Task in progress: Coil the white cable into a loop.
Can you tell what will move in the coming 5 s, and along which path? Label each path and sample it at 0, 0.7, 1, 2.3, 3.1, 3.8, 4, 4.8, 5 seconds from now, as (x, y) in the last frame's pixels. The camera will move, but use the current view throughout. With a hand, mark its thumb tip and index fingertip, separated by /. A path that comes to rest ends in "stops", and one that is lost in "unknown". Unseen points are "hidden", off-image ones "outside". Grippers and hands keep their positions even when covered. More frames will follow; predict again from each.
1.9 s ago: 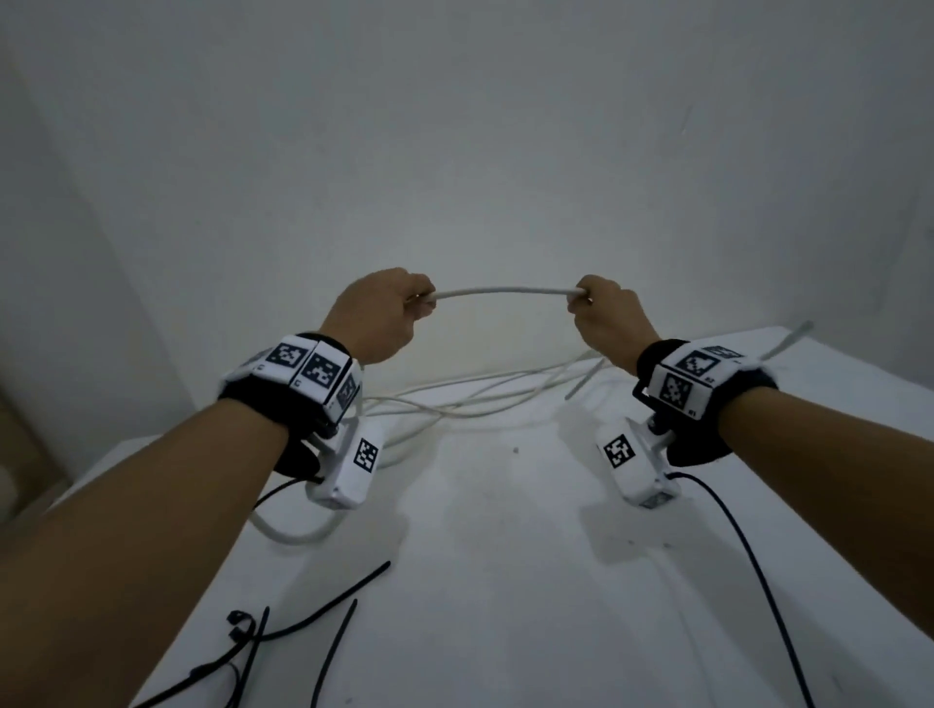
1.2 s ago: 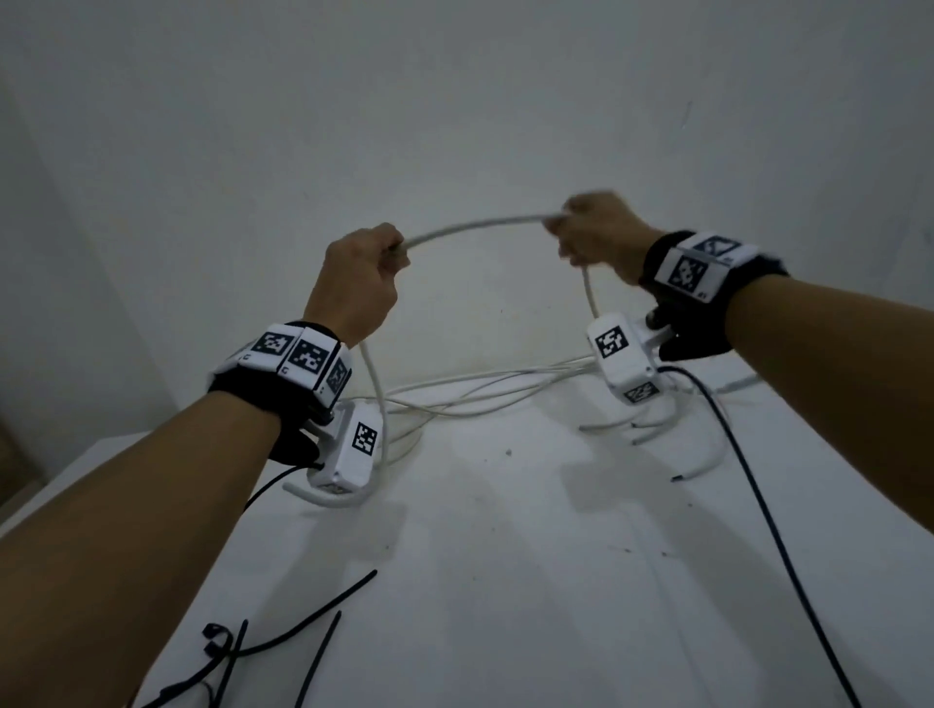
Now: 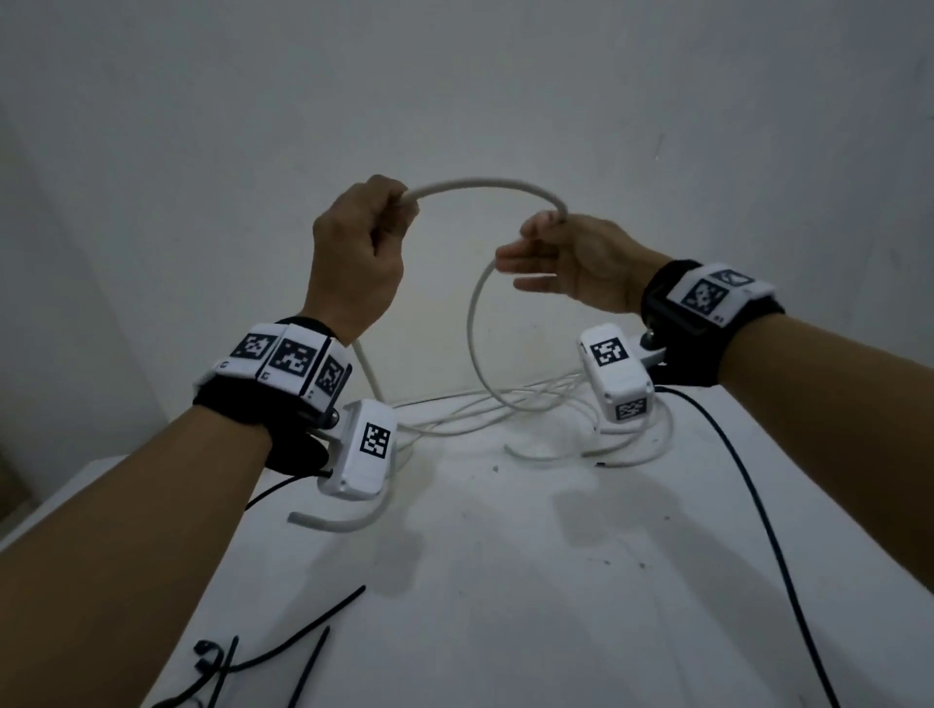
thick white cable: (493, 266) (505, 290) (501, 288) (474, 275) (516, 388) (563, 453) (559, 439) (557, 447) (544, 435)
left hand: (406, 198)/(405, 213) (410, 172)/(408, 191) (419, 169)/(417, 188) (437, 309)/(440, 286) (471, 359)/(486, 362) (504, 329)/(524, 334) (519, 318)/(539, 316) (537, 314)/(559, 309) (503, 309)/(530, 305)
right hand: (533, 231)/(527, 231) (524, 270)/(525, 293) (524, 234)/(522, 280) (580, 201)/(578, 203) (697, 297)/(700, 394) (592, 340)/(607, 386) (575, 321)/(581, 364) (571, 306)/(596, 330) (624, 322)/(601, 337)

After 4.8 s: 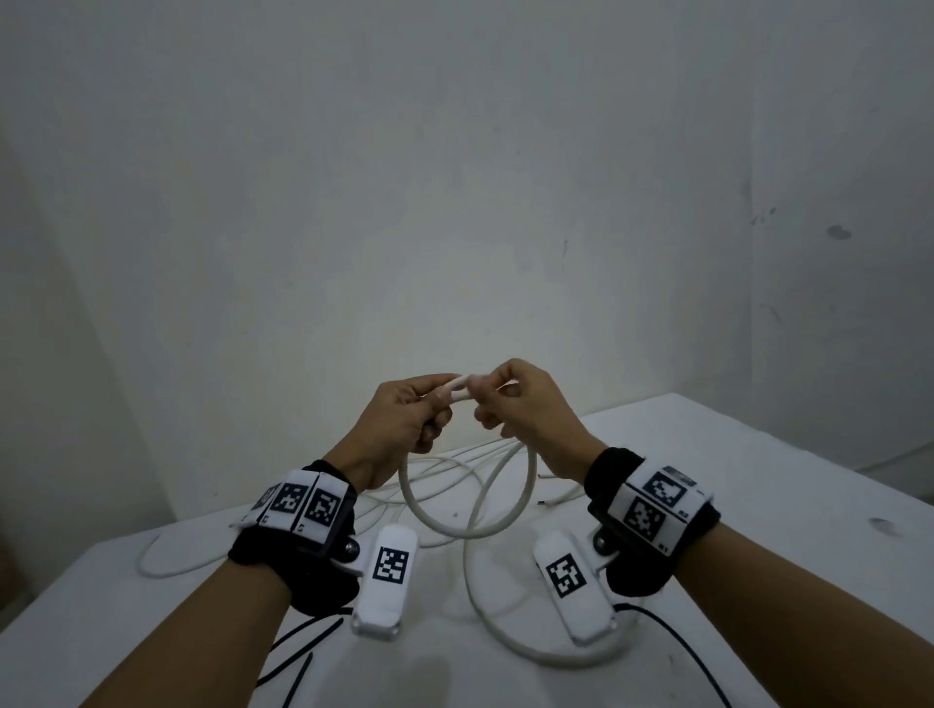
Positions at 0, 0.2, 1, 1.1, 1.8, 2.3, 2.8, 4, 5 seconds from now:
thick white cable: (468, 474) (462, 468) (474, 484) (475, 485) (461, 462) (463, 407) (465, 394) (469, 381) (485, 388)
left hand: (450, 384)/(467, 380) (428, 383)/(449, 378) (460, 425)/(477, 403) (459, 421)/(480, 402) (436, 364)/(430, 403) (404, 331)/(417, 366) (393, 343)/(418, 368) (398, 369)/(426, 384) (498, 438)/(476, 446)
right hand: (466, 378)/(487, 392) (508, 386)/(494, 397) (475, 401)/(487, 411) (480, 400)/(492, 409) (465, 396)/(486, 383) (490, 341)/(491, 387) (519, 337)/(497, 373) (460, 433)/(460, 417) (492, 427)/(521, 429)

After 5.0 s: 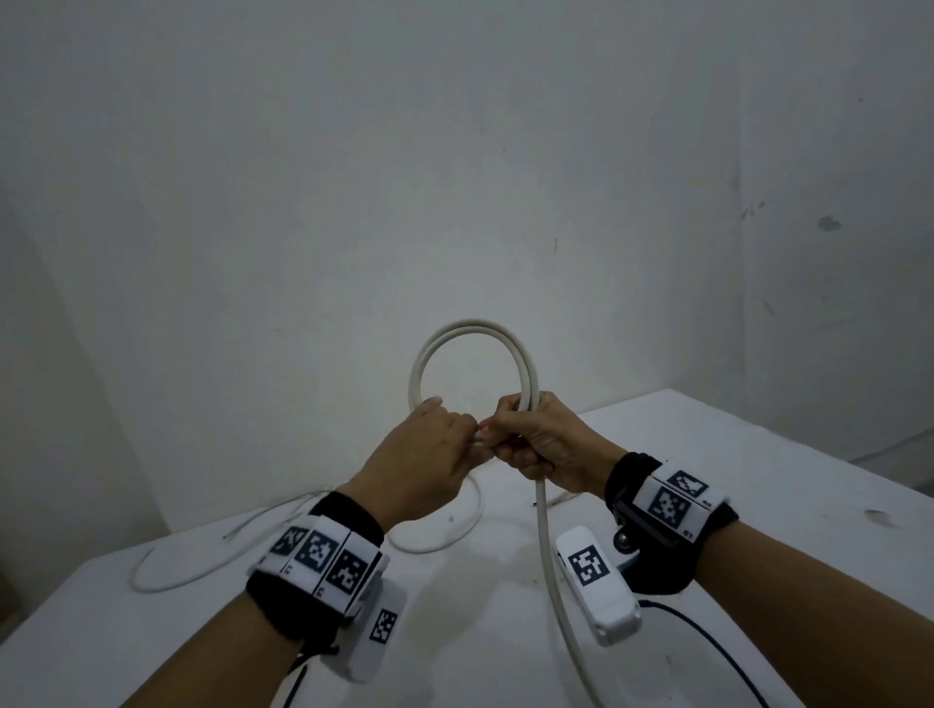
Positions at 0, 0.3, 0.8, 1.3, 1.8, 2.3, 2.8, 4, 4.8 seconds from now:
thick white cable: (474, 391) (468, 392) (461, 405) (460, 424) (427, 421) (396, 442) (395, 461) (337, 422) (446, 485)
left hand: (489, 442)/(467, 451) (493, 427)/(469, 453) (487, 423)/(477, 454) (492, 415)/(518, 425) (439, 386)/(456, 415) (361, 380)/(388, 400) (342, 400)/(351, 430) (298, 372)/(307, 410) (380, 445)/(377, 493)
right hand: (482, 431)/(510, 432) (488, 374)/(500, 387) (512, 440)/(513, 399) (490, 474)/(494, 404) (466, 534)/(457, 543) (449, 542)/(443, 571) (402, 619)/(420, 625) (396, 596)/(381, 648) (547, 455)/(527, 460)

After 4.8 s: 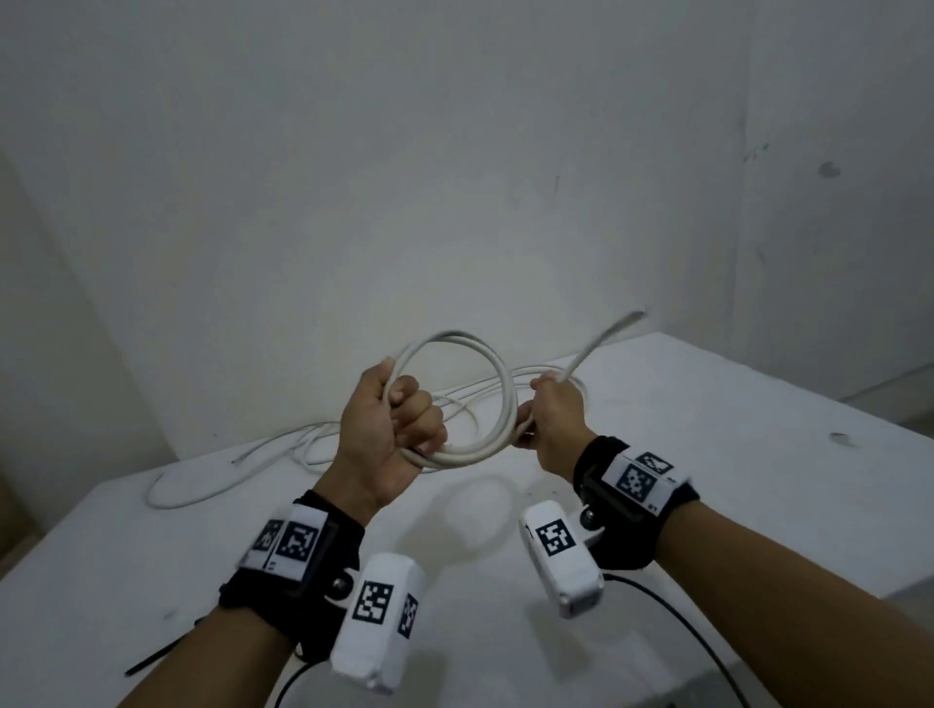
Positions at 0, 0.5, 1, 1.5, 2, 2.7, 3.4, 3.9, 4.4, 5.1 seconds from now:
thick white cable: (452, 400) (475, 418) (469, 436) (461, 448) (465, 465) (473, 488) (475, 500) (478, 509) (471, 499) (427, 439)
left hand: (391, 360)/(392, 400) (414, 376)/(414, 418) (410, 388)/(398, 433) (409, 390)/(421, 414) (412, 396)/(428, 426) (446, 412)/(457, 448) (435, 429)/(432, 454) (442, 423)/(441, 461) (439, 410)/(424, 441) (360, 394)/(358, 419)
right hand: (546, 377)/(527, 382) (539, 400)/(526, 392) (530, 368)/(514, 401) (522, 392)/(499, 382) (516, 428)/(488, 415) (511, 414)/(482, 420) (497, 433)/(503, 446) (478, 417)/(496, 465) (484, 411)/(499, 458) (557, 399)/(525, 434)

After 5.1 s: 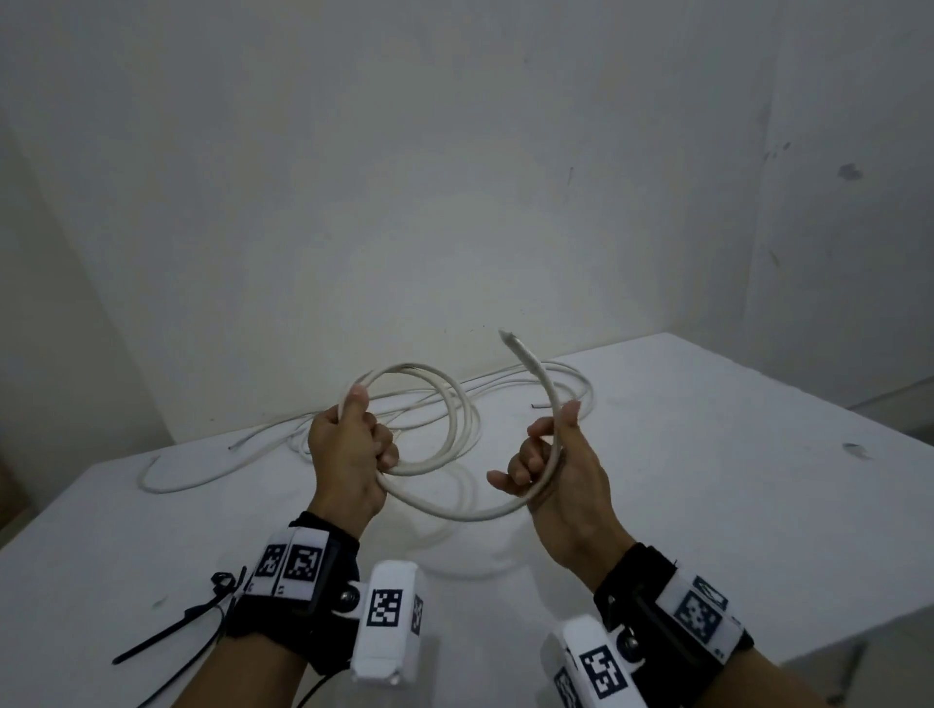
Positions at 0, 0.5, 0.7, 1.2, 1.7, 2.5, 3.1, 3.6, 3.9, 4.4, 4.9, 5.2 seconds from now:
thick white cable: (430, 435) (432, 467) (425, 489) (451, 511) (448, 497) (446, 487) (444, 500) (449, 514) (454, 514) (451, 517) (435, 505) (452, 520)
left hand: (362, 385)/(359, 411) (360, 413)/(377, 426) (367, 411)/(370, 445) (406, 448)/(400, 455) (392, 448)/(413, 455) (402, 452)/(420, 471) (390, 473)/(405, 486) (370, 440)/(399, 479) (397, 466)/(395, 490) (390, 479)/(400, 496) (387, 463)/(388, 480) (409, 472)/(407, 490)
right hand: (568, 399)/(532, 433) (531, 414)/(534, 462) (530, 425)/(537, 472) (476, 478)/(475, 499) (486, 484)/(479, 488) (483, 466)/(475, 458) (490, 484)/(476, 473) (485, 492)/(470, 479) (497, 486)/(484, 487) (513, 452)/(510, 473) (505, 441)/(495, 455) (492, 433)/(487, 460)

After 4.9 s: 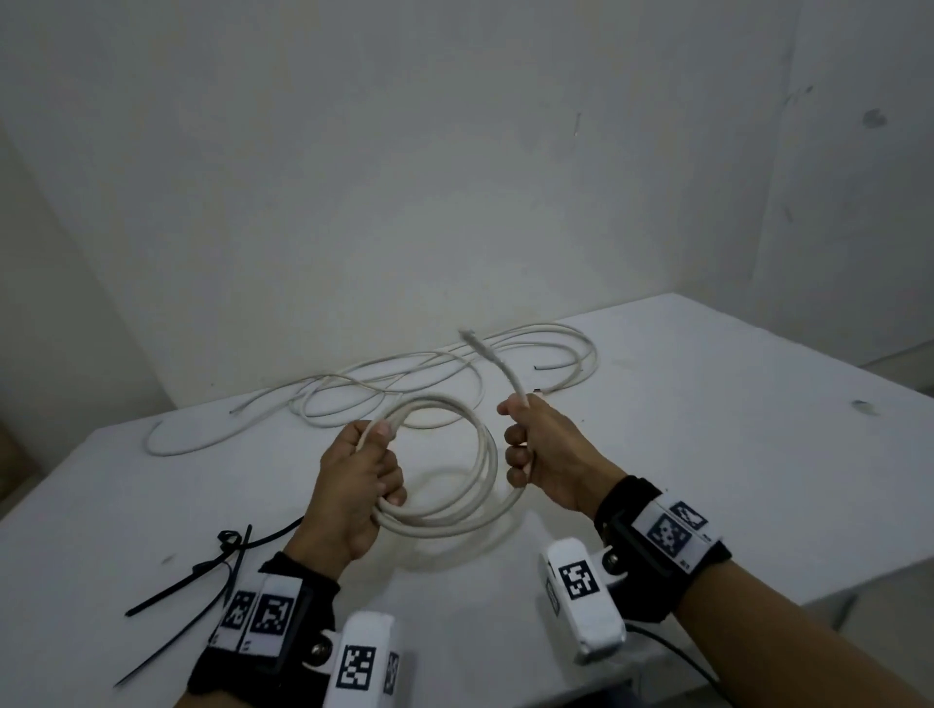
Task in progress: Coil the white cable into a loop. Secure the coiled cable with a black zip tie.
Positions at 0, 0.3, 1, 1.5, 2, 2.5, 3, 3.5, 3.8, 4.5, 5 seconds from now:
thick white cable: (438, 464) (454, 479) (465, 487) (470, 498) (466, 506) (447, 540) (321, 515) (203, 513) (199, 488) (312, 443) (361, 427)
black zip tie: (312, 533) (312, 533) (312, 533) (312, 533) (312, 533) (312, 533) (312, 533) (312, 533) (312, 533) (332, 362) (346, 439)
left hand: (388, 423)/(389, 439) (411, 432)/(409, 449) (424, 433)/(422, 450) (425, 427)/(436, 435) (416, 433)/(427, 456) (395, 461)/(423, 493) (290, 427)/(301, 470) (179, 437)/(172, 474) (168, 420)/(168, 453) (282, 377)/(283, 412) (333, 361)/(331, 404)
right hand: (508, 400)/(498, 414) (495, 392)/(490, 420) (487, 403)/(495, 432) (471, 415)/(483, 433) (450, 453)/(446, 429) (423, 473)/(424, 468) (303, 443)/(297, 448) (277, 491)/(318, 466) (311, 622)/(327, 576) (397, 347)/(399, 376) (372, 451)/(365, 460)

